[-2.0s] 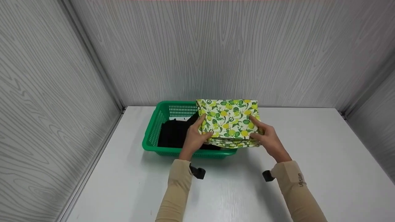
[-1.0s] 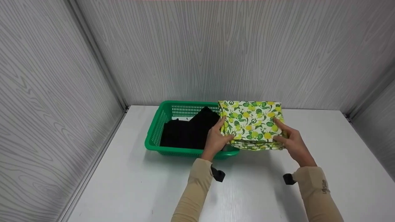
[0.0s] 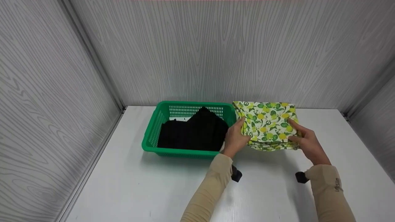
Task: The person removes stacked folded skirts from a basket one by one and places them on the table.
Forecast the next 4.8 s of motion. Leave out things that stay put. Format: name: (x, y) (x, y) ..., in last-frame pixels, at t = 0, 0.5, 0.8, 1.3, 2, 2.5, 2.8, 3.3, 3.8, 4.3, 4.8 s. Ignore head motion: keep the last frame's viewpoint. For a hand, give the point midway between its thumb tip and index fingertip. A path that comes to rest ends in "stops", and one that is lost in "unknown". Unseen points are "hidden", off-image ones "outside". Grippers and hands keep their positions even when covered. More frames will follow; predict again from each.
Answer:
lemon-print folded skirt: (268, 124) (274, 129) (271, 134) (270, 135) (273, 134) stops
left hand: (243, 122) (254, 130) (251, 136) (250, 136) (252, 138) (263, 137) (250, 131) (224, 128) (207, 129) (197, 127) (184, 127)
right hand: (286, 124) (291, 128) (290, 131) (292, 133) (306, 135) (292, 122) (285, 119) (270, 115) (261, 113) (251, 114) (233, 112)

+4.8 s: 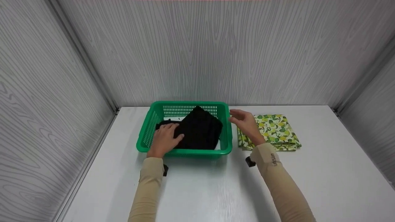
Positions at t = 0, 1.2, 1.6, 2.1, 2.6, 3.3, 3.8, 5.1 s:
black folded skirt: (189, 132) (189, 132) (189, 132) (189, 133) (188, 132) (189, 133) (189, 132) (193, 124)
left hand: (178, 126) (167, 128) (166, 129) (162, 129) (161, 128) (166, 130) (167, 133) (170, 119)
right hand: (227, 110) (208, 125) (207, 128) (203, 129) (199, 129) (203, 128) (201, 129) (207, 116)

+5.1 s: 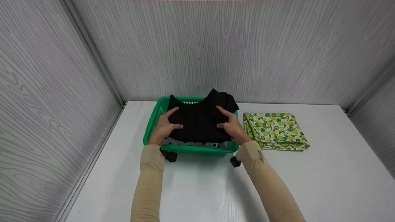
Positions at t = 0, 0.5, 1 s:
black folded skirt: (201, 121) (207, 119) (216, 119)
left hand: (177, 114) (183, 113) (192, 112)
right hand: (215, 112) (223, 112) (232, 112)

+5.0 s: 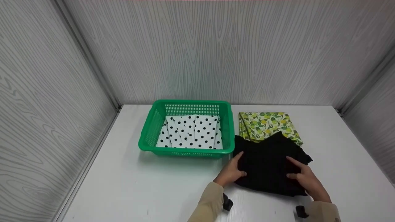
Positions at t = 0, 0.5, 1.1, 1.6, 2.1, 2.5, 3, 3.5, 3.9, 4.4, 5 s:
left hand: (242, 159) (239, 159) (231, 147) (207, 132) (190, 128) (184, 123) (177, 119) (172, 118) (170, 121) (171, 121) (169, 124)
right hand: (285, 163) (287, 161) (282, 149) (253, 128) (233, 124) (226, 122) (213, 123) (210, 119) (208, 122) (210, 123) (206, 129)

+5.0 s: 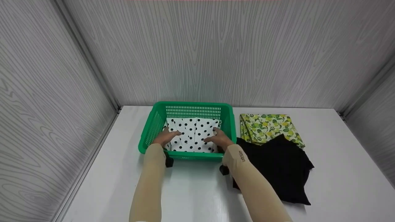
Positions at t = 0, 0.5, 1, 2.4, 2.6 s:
white polka-dot folded skirt: (193, 135) (193, 134) (196, 127) (218, 122) (222, 122)
left hand: (170, 127) (170, 130) (172, 123) (189, 119) (192, 118)
right hand: (207, 131) (206, 132) (212, 123) (236, 118) (241, 118)

